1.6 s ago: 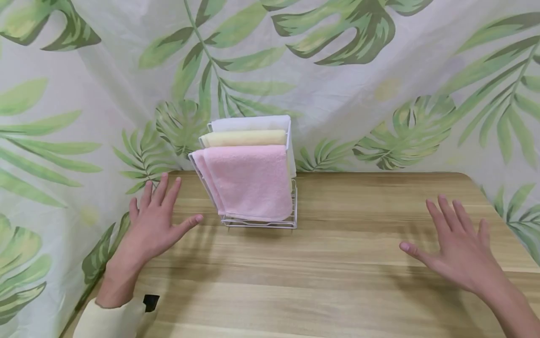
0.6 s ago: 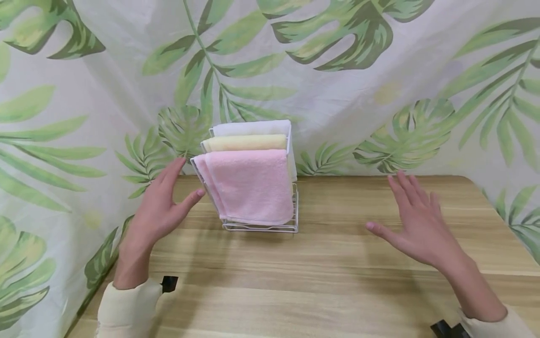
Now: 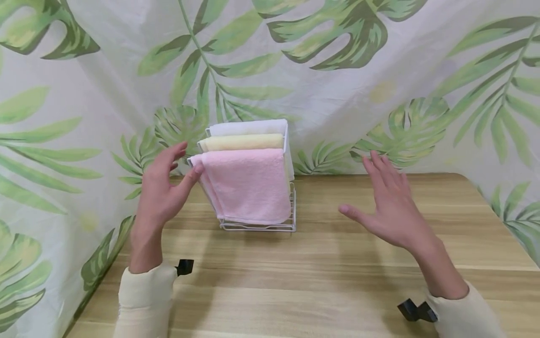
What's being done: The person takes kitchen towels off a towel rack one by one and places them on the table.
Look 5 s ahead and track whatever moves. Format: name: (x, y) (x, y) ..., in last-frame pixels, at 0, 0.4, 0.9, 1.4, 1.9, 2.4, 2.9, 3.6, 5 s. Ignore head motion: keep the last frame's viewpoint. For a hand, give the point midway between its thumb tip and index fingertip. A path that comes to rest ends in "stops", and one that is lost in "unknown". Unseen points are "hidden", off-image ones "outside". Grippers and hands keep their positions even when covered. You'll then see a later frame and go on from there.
right hand: (342, 181) (331, 173) (322, 168) (299, 161) (284, 155) (265, 148) (255, 145) (238, 148) (228, 154)

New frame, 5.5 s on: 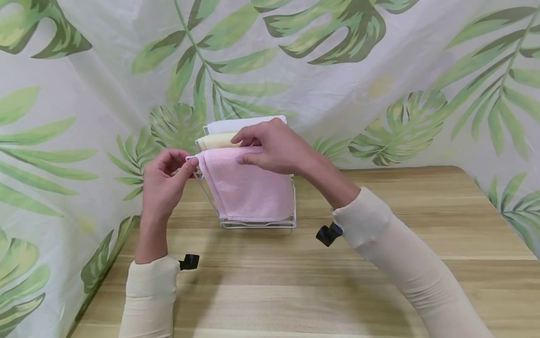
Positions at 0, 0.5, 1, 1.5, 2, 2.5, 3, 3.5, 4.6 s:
pink towel: (247, 184) (248, 183) (244, 177) (239, 176) (244, 187) (246, 194) (254, 200) (282, 226) (326, 241)
right hand: (227, 154) (224, 153) (224, 146) (220, 147) (226, 160) (235, 176) (251, 190) (269, 197) (311, 213)

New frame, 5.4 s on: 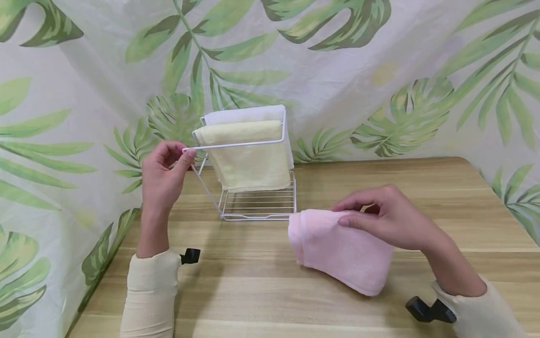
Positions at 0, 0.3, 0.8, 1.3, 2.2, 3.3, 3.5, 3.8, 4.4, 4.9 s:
pink towel: (343, 248) (345, 256) (344, 241) (342, 230) (336, 226) stops
right hand: (327, 217) (329, 220) (329, 205) (327, 191) (319, 188) (319, 193) (313, 194) (315, 192) (321, 185) (317, 167)

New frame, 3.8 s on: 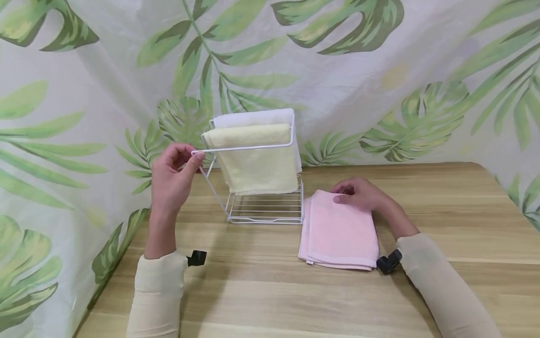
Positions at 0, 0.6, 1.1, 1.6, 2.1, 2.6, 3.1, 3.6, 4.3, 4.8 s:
right hand: (322, 196) (329, 189) (325, 172) (314, 153) (288, 127) (266, 118) (244, 115) (234, 115) (229, 121) (233, 129)

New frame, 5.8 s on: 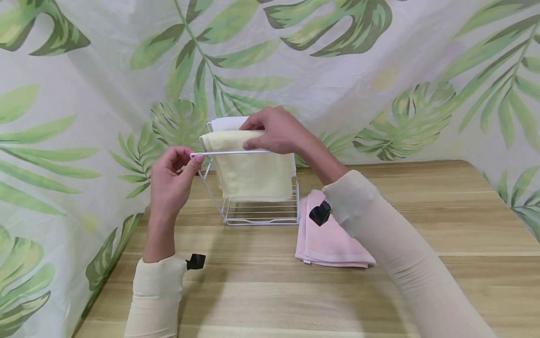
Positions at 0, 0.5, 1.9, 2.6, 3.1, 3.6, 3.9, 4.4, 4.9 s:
pale yellow towel: (251, 165) (251, 164) (244, 142) (240, 128) (258, 133) (274, 133) (281, 135) (275, 160) (285, 170)
right hand: (233, 142) (233, 139) (221, 115) (227, 101) (257, 116) (296, 112) (309, 108) (309, 151) (315, 173)

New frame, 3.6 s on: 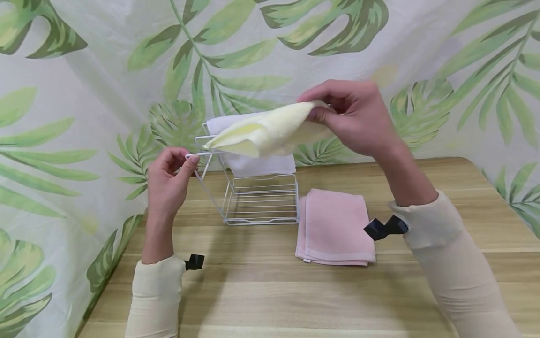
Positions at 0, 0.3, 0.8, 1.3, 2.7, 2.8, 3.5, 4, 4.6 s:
pale yellow towel: (272, 132) (278, 135) (273, 160) (283, 170) (375, 231) (381, 232) (416, 245) (441, 253) (444, 257)
right hand: (293, 112) (306, 108) (307, 150) (313, 173) (365, 207) (371, 210) (411, 219) (429, 225) (428, 222)

